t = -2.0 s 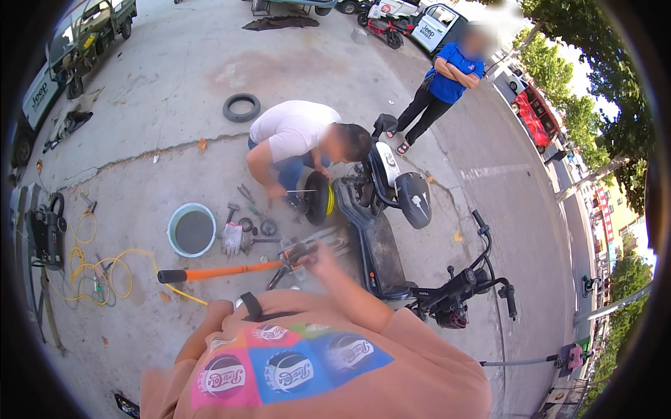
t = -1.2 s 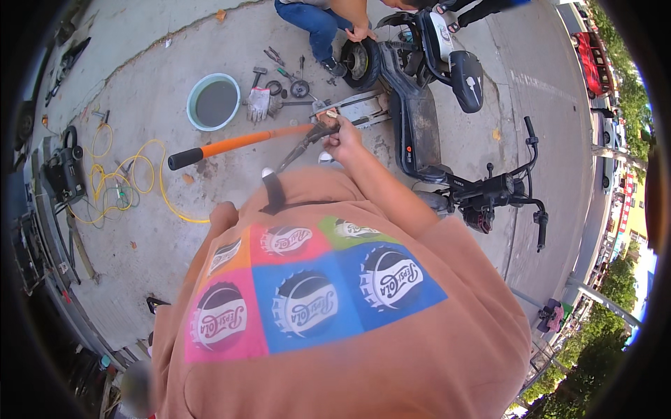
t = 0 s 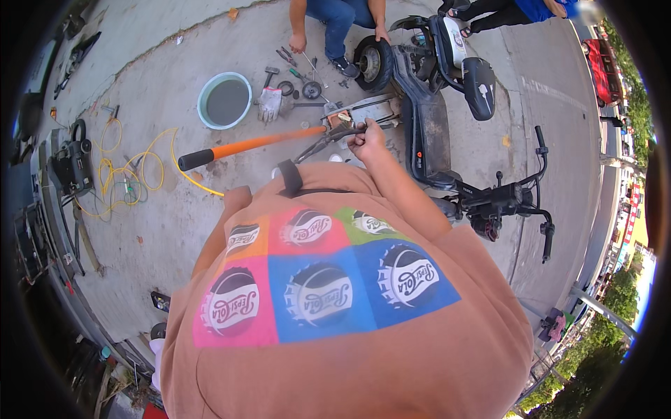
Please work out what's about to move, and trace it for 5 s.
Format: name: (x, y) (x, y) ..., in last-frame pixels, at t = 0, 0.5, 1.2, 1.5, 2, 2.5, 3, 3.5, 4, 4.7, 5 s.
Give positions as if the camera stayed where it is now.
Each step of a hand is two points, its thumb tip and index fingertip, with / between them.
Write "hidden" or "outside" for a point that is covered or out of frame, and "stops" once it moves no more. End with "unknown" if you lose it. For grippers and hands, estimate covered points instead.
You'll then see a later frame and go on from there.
tire inflator gun with pressure gauge: (335, 133) (346, 132) (348, 133) (352, 137) stops
yellow air hose: (194, 183) (191, 200) (197, 204) (198, 196) (198, 195) (196, 193) (197, 194) (198, 193) (199, 194) stops
right hand: (366, 118)/(361, 125) (383, 120)/(377, 124) (382, 123)/(379, 127) (387, 127)/(383, 132) (388, 131)/(387, 136) (388, 134)/(386, 140) (389, 133)/(384, 139) stops

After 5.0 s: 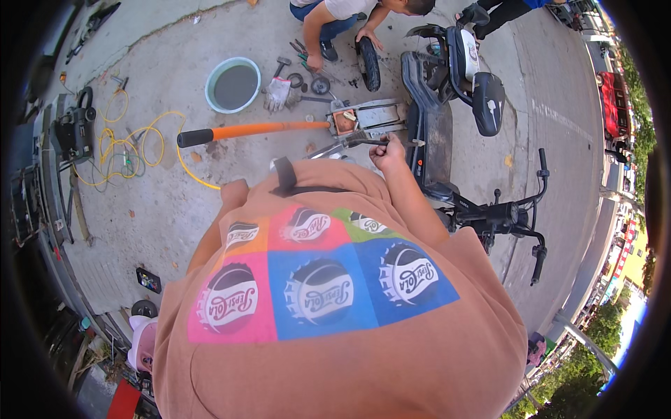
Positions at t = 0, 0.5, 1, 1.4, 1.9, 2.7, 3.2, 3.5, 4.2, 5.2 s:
tire inflator gun with pressure gauge: (354, 138) (360, 139) (357, 126) (352, 136) (349, 154) (357, 172) (351, 152) (343, 142) (342, 130) (343, 126)
yellow air hose: (193, 177) (195, 184) (195, 185) (230, 186) (258, 150) (274, 172) (281, 160) (272, 160) (256, 159) (256, 160)
left hand: (249, 191)/(243, 191) (256, 174)/(247, 179) (262, 203)/(252, 203) (291, 215)/(279, 205) (345, 179)/(337, 152) (348, 189)/(341, 178) (344, 168)/(341, 164) (339, 156)/(337, 150) (337, 143)/(334, 137) (338, 140)/(334, 133)
right hand: (391, 133)/(384, 137) (395, 131)/(389, 134) (395, 116)/(388, 126) (372, 117)/(375, 137) (380, 145)/(382, 176) (383, 136)/(367, 144) (370, 128)/(359, 127) (356, 119)/(347, 117) (351, 115)/(345, 114) (352, 117)/(350, 112)

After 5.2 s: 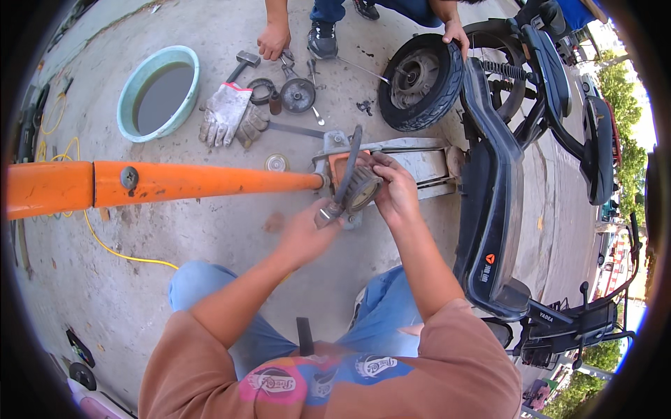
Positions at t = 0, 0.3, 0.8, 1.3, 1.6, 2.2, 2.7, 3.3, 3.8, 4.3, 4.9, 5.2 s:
right hand: (377, 165)/(371, 153) (373, 170)/(370, 155) (375, 172)/(369, 156) (367, 172)/(363, 159) (366, 171)/(362, 159) (365, 172)/(362, 160) (363, 170)/(361, 158) (363, 173)/(359, 159) (360, 173)/(357, 158) stops

